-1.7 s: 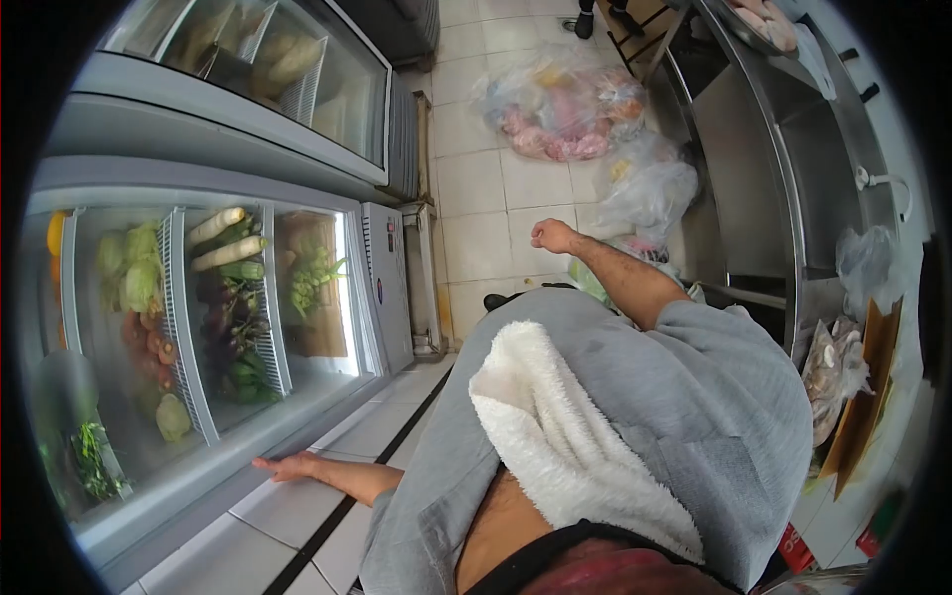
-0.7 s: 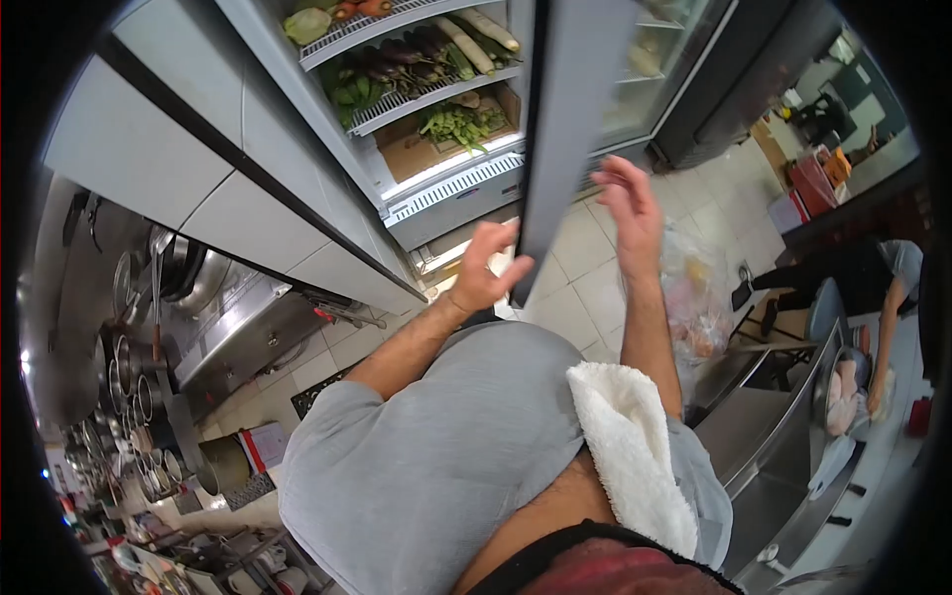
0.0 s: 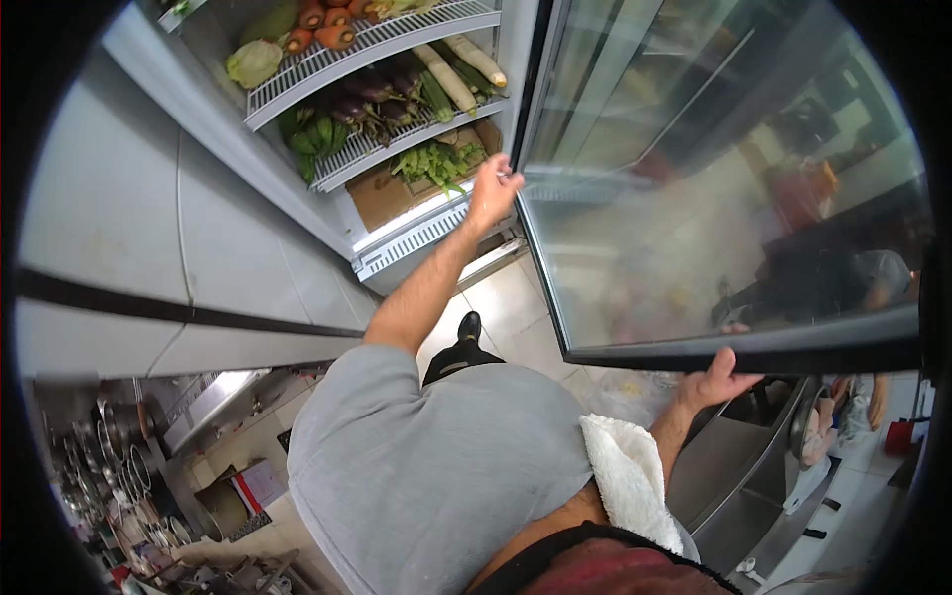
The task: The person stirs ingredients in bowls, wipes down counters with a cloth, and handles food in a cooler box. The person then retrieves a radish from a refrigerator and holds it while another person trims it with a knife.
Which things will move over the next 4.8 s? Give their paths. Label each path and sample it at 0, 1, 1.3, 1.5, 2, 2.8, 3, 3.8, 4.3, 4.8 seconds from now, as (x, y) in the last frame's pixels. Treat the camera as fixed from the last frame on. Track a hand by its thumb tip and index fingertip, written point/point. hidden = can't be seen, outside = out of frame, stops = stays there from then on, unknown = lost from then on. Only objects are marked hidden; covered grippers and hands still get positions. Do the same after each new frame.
glass refrigerator door: (707, 193) (679, 184) (683, 197) (677, 199) (687, 201) stops
long white radish: (473, 58) (467, 65) (455, 62) (443, 84) (474, 207) (480, 258) (480, 256) (474, 269) (457, 272) (442, 245)
left hand: (520, 181)/(507, 160) (475, 53)/(475, 55) (467, 41)/(462, 45) (458, 60)/(455, 65) (458, 274)/(455, 249) (486, 260)/(487, 249) (486, 256)/(487, 245) (479, 274)/(487, 259) (463, 279)/(471, 265) (451, 244)/(456, 229)
right hand: (726, 348)/(757, 336) (757, 346)/(756, 340) (780, 317)/(766, 316) (783, 304)/(785, 304) (644, 221)/(671, 197) (512, 270)/(509, 244) (509, 267)/(508, 243) (507, 278)/(508, 259) (488, 279)/(490, 265) (472, 249)/(472, 236)

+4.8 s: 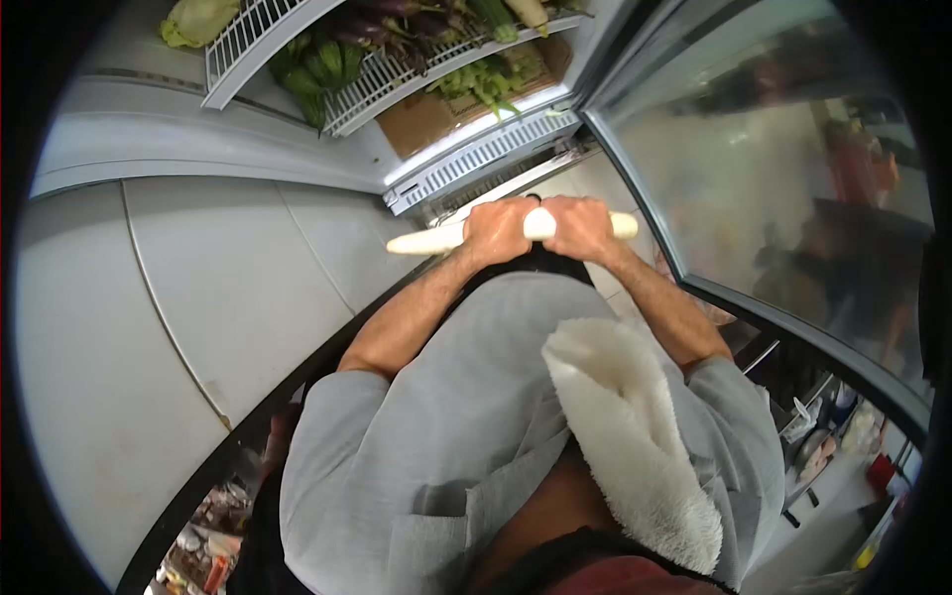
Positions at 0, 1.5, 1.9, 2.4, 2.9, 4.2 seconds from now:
long white radish: (513, 226) (550, 320) (595, 430) (660, 508) (686, 525) (680, 521)
left hand: (525, 224)/(532, 205) (568, 317)/(540, 323) (607, 428)/(594, 439) (670, 508)/(660, 519) (689, 522)/(684, 529) (683, 517)/(681, 522)
right hand: (551, 231)/(551, 214) (561, 269)/(536, 270) (598, 396)/(574, 402) (655, 487)/(642, 497) (684, 502)/(669, 510) (681, 499)/(668, 507)

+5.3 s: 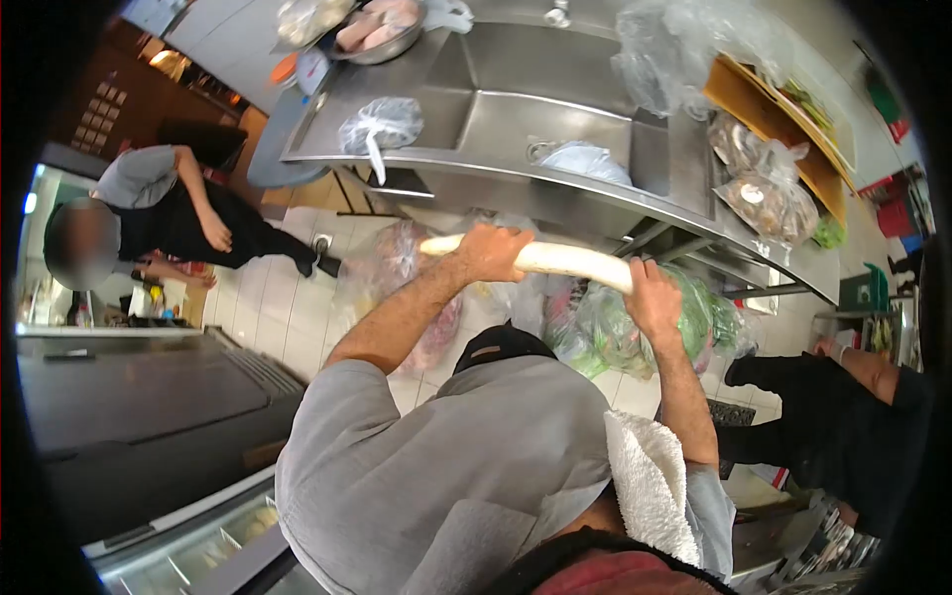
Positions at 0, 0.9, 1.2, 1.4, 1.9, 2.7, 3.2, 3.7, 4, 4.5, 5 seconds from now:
long white radish: (535, 256) (412, 151) (421, 143) (426, 138) (428, 137) (428, 141) (429, 141) (413, 125) (344, 99) (345, 104) (350, 105)
black-handled knife: outside outside outside outside outside outside outside outside outside (394, 59) (393, 83)
left hand: (518, 274)/(517, 245) (413, 180)/(390, 164) (421, 169)/(401, 149) (424, 163)/(401, 149) (429, 164)/(404, 150) (425, 164)/(403, 151) (428, 164)/(405, 152) (406, 142)/(386, 133) (348, 114)/(329, 109) (355, 105)/(342, 110) (362, 100)/(352, 94)
right hand: (632, 294)/(634, 271) (479, 110)/(489, 94) outside outside outside outside outside outside outside (427, 77)/(420, 54) (434, 97)/(418, 81)

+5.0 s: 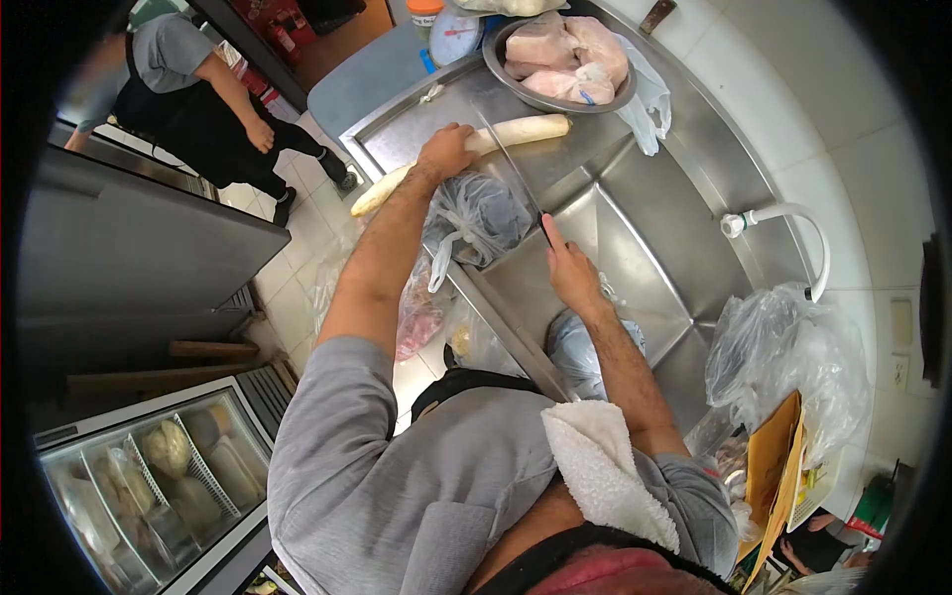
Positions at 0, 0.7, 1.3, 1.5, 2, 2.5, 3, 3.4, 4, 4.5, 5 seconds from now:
long white radish: (458, 149) (452, 151) (454, 161) (424, 132) (481, 147) (497, 153) (494, 160) (365, 176) (370, 500) (375, 505) (357, 564)
short white radish piece: hidden hidden (561, 116) (561, 116) (561, 116) (561, 116) (581, 146) (535, 203) (409, 376) (350, 479) (337, 517)
black-handled knife: (524, 181) (498, 148) (492, 136) (507, 144) (766, 119) (735, 92) stops
left hand: (475, 156)/(471, 134) (474, 154)/(470, 136) (475, 166)/(467, 145) (452, 142)/(442, 121) (514, 157)/(525, 140) (525, 163)/(533, 142) (521, 170)/(536, 145) (409, 205)/(370, 162) (374, 491)/(356, 488) (378, 500)/(364, 498) (342, 561)/(338, 565)
right hand: (550, 254)/(550, 217) (519, 203)/(518, 166) (520, 193)/(516, 158) (539, 196)/(536, 158) (800, 167)/(801, 141) (769, 78)/(770, 62) (549, 178)/(546, 141) (539, 200)/(548, 161) (432, 327)/(401, 277) (366, 455)/(328, 439) (345, 524)/(316, 520)

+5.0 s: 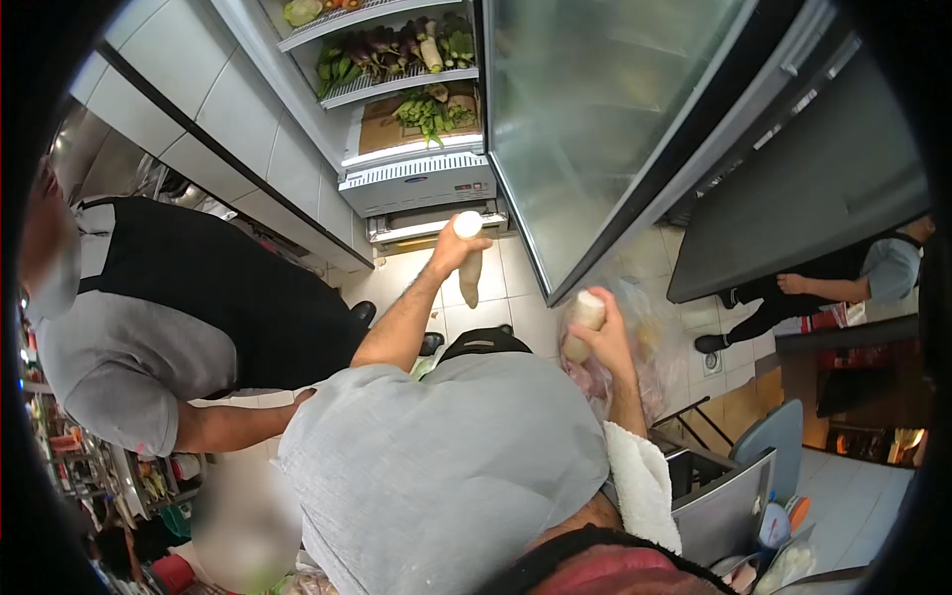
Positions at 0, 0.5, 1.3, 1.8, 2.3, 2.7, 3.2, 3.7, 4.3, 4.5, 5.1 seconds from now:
glass refrigerator door: (610, 112) (610, 112) (610, 112) (610, 112) (610, 112) (593, 118) (648, 333) stops
long white radish: (470, 256) (402, 233) (376, 211) (460, 204) (609, 338) (631, 408) (659, 421) (671, 430) (597, 396) (603, 401) (572, 395)
short white radish piece: (583, 326) (474, 161) (442, 40) stops
knotted plastic bag of dark food: (602, 528) (602, 528) (602, 528) (602, 528) (602, 528) (602, 528) (602, 528) (596, 524) (589, 520) (587, 514) (589, 510)
left hand: (488, 245)/(476, 224) (418, 228)/(405, 215) (392, 213)/(380, 205) (482, 213)/(476, 195) (614, 361)/(630, 336) (583, 343)/(606, 317) (591, 381)/(615, 363) (658, 446)/(677, 429) (589, 408)/(607, 390) (591, 413)/(609, 396) (560, 410)/(578, 389)
right hand: (572, 331)/(588, 292) (466, 156)/(467, 130) (435, 54)/(440, 39) (477, 219)/(483, 188) (582, 371)/(610, 324) (608, 412)/(631, 402) (642, 412)/(662, 420) (667, 542)/(671, 541) (578, 515)/(573, 511) (576, 506)/(571, 502) (579, 489)/(575, 483)

